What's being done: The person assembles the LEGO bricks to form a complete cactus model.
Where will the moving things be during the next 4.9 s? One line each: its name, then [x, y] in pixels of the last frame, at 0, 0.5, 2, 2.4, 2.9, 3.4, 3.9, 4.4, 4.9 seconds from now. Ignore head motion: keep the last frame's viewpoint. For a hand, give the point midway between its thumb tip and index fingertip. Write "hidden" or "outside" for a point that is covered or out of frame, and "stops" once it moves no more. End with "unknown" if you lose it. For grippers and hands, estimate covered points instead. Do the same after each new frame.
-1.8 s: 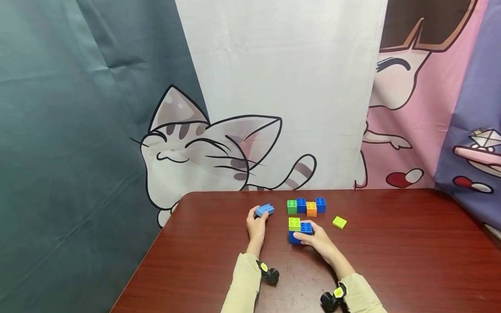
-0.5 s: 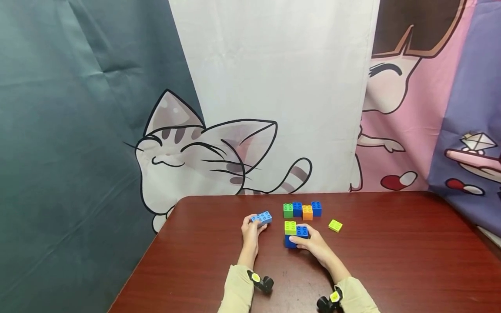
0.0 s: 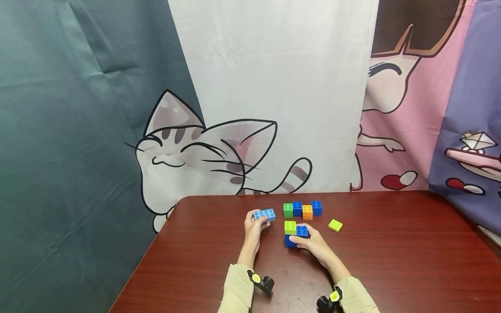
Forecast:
light blue 2x4 brick: [265, 215] [273, 216] [283, 220] stops
left hand: [263, 215] [273, 215] [283, 216] [284, 217] stops

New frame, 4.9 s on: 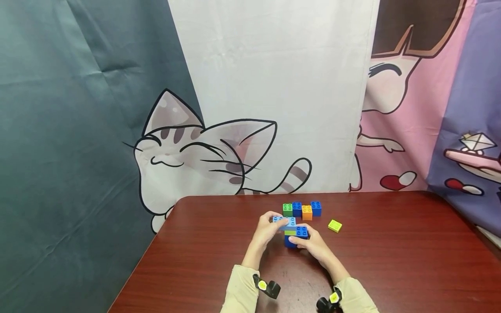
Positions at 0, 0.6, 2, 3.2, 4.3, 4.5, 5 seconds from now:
left hand: [285, 221] [288, 221] [289, 224] [283, 230] [278, 209] [282, 208] [287, 212]

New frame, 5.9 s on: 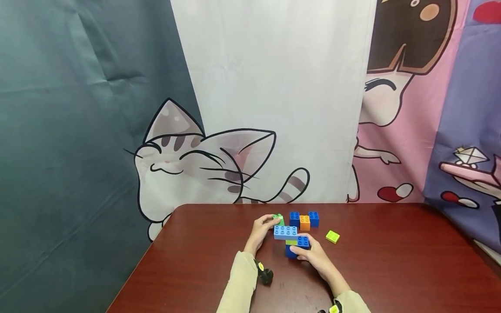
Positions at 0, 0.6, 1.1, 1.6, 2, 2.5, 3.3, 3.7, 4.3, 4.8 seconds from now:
green 2x2 brick: [279, 220] [273, 222] [271, 228] [268, 224] [266, 217] [272, 222] stops
left hand: [278, 219] [273, 220] [271, 226] [268, 221] [266, 215] [272, 220] [275, 223] stops

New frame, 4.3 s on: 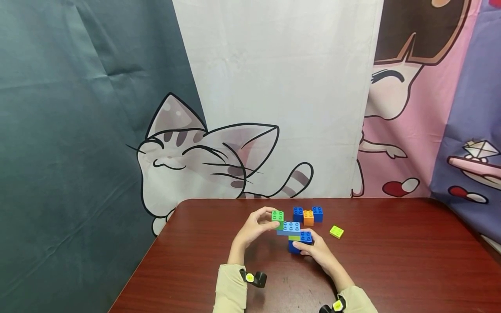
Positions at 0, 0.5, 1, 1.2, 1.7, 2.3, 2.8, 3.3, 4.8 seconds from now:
left hand: [278, 219] [279, 219] [278, 219] [277, 219] [277, 220] [280, 221] [286, 225] stops
right hand: [295, 238] [295, 238] [296, 238] [296, 238] [296, 238] [295, 238] [296, 238] [296, 238] [311, 227]

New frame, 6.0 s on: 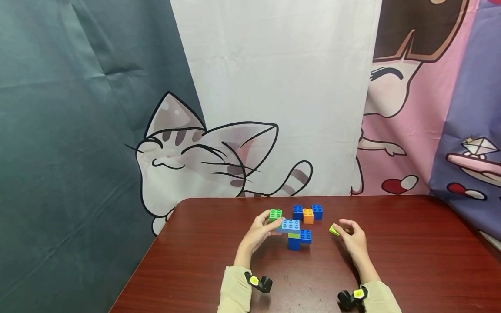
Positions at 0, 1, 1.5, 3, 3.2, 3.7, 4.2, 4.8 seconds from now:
lime green flat 2x2 brick: [335, 230] [335, 230] [337, 228] [344, 210] [336, 212] [320, 220] [314, 227] [311, 232]
right hand: [338, 225] [338, 231] [342, 228] [348, 208] [340, 209] [322, 218] [314, 222] [310, 229]

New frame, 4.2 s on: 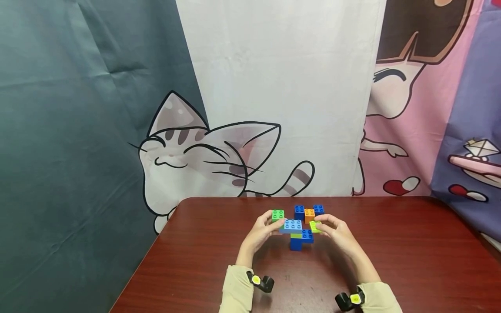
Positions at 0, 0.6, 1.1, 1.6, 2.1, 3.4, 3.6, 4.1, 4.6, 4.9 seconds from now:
right hand: [316, 222] [312, 229] stops

